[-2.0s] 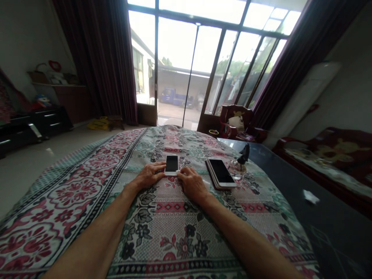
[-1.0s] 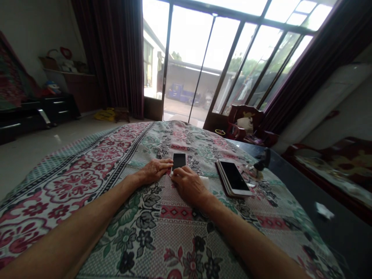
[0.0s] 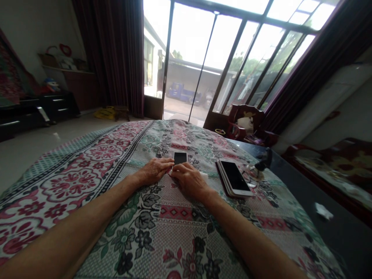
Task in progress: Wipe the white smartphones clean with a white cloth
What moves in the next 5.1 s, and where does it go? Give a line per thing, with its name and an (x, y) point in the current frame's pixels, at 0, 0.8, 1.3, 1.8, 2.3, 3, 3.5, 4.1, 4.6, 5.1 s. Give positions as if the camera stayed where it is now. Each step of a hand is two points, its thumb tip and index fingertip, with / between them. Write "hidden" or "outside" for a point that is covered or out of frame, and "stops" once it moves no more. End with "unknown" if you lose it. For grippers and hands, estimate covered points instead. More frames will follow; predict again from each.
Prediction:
small white smartphone: (180, 160) (180, 162) (180, 162) (181, 162) (180, 162) (179, 168) (174, 170) stops
white cloth: (203, 177) (226, 178) (228, 182) hidden hidden hidden hidden hidden hidden hidden
left hand: (168, 169)/(176, 167) (169, 168)/(177, 167) (169, 168)/(176, 166) (172, 168)/(178, 167) (170, 171)/(178, 174) (176, 178)/(178, 158) (172, 176)/(173, 162) stops
right hand: (175, 178)/(169, 178) (198, 169)/(190, 171) (199, 171)/(193, 174) (192, 162)/(188, 161) (186, 160)/(182, 160) (193, 164)/(185, 163) (196, 168)/(190, 166) (193, 175)/(188, 178) (190, 168)/(186, 170) (192, 174)/(187, 177)

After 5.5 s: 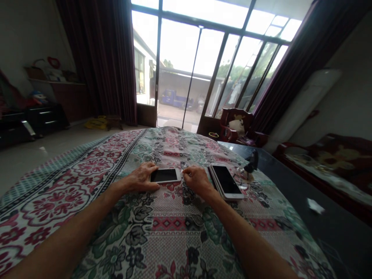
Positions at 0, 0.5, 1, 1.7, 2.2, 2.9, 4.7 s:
small white smartphone: (166, 175) (166, 174) (165, 174) (166, 174) (167, 174) (158, 175) (163, 181)
white cloth: hidden hidden (201, 191) hidden hidden (184, 183) hidden
left hand: (159, 185)/(161, 173) (161, 184)/(160, 174) (162, 184)/(160, 174) (162, 184)/(161, 174) (162, 185)/(161, 173) (153, 187)/(154, 174) (145, 183)/(155, 170)
right hand: (186, 175)/(181, 175) (184, 176)/(181, 180) (176, 179)/(175, 181) (183, 174)/(181, 178) (183, 170)/(182, 174) (156, 175)/(156, 180) unknown

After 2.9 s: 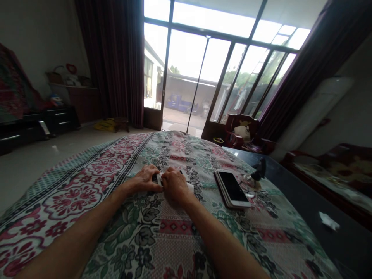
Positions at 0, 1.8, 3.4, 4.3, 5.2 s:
small white smartphone: (164, 178) (170, 184) (217, 180) (233, 185) (233, 185)
white cloth: (189, 188) hidden hidden (208, 195) (208, 195)
left hand: (160, 189)/(161, 177) (152, 185)/(162, 173) (216, 182)/(213, 173) unknown

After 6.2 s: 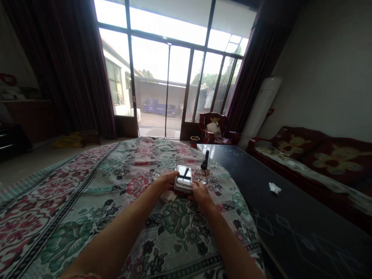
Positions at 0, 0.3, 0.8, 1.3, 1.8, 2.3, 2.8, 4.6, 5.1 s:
small white smartphone: (184, 175) (181, 173) (127, 184) (43, 201) (44, 195) (50, 195) (51, 194) (54, 191) (56, 190)
stack of larger white smartphones: (184, 184) (179, 182) (114, 200) (26, 219) (35, 207) (43, 206) (47, 202) (56, 196) (57, 195)
right hand: (190, 182)/(188, 182) (187, 181)/(187, 178) (130, 197)/(137, 191) (51, 213)/(54, 207) (40, 224)/(40, 211) (49, 222)/(46, 210) unknown

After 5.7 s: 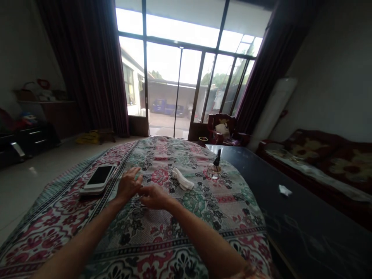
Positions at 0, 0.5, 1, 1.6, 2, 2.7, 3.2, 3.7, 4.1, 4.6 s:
white cloth: (183, 180) (177, 173) (167, 173) (164, 188) (166, 187) (166, 196) (165, 196) (168, 193) (165, 195) (163, 190)
left hand: (140, 174)/(141, 169) (159, 180)/(162, 177) (162, 177)/(163, 176) (164, 177)/(165, 178) (163, 176)/(163, 176) (163, 179)/(163, 182) (161, 175)/(161, 181) (163, 175)/(165, 181) (168, 181)/(168, 182) (163, 177)/(164, 176)
right hand: (143, 199)/(139, 202) (181, 174)/(178, 172) (172, 171)/(169, 173) (164, 177)/(162, 177) (165, 179)/(164, 179) (167, 180)/(162, 176) (167, 181)/(165, 180) (172, 177)/(170, 177) (173, 176)/(171, 175) (173, 175)/(171, 170)

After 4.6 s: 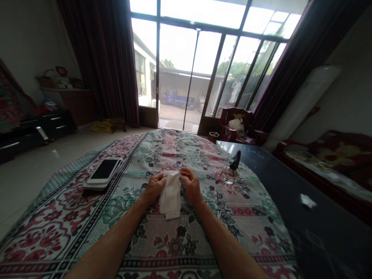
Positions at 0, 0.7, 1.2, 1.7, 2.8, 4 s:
white cloth: (171, 194) (171, 184) (167, 183) (167, 184) (170, 179) (178, 185)
left hand: (171, 179)/(173, 176) (162, 170)/(165, 168) (162, 170)/(169, 168) (162, 170)/(171, 169) (163, 178)/(164, 170) (168, 176)/(172, 183)
right hand: (183, 177)/(181, 171) (181, 178)/(179, 173) (175, 178)/(176, 169) (175, 175)/(178, 166) (181, 178)/(180, 169) (185, 173)/(184, 170)

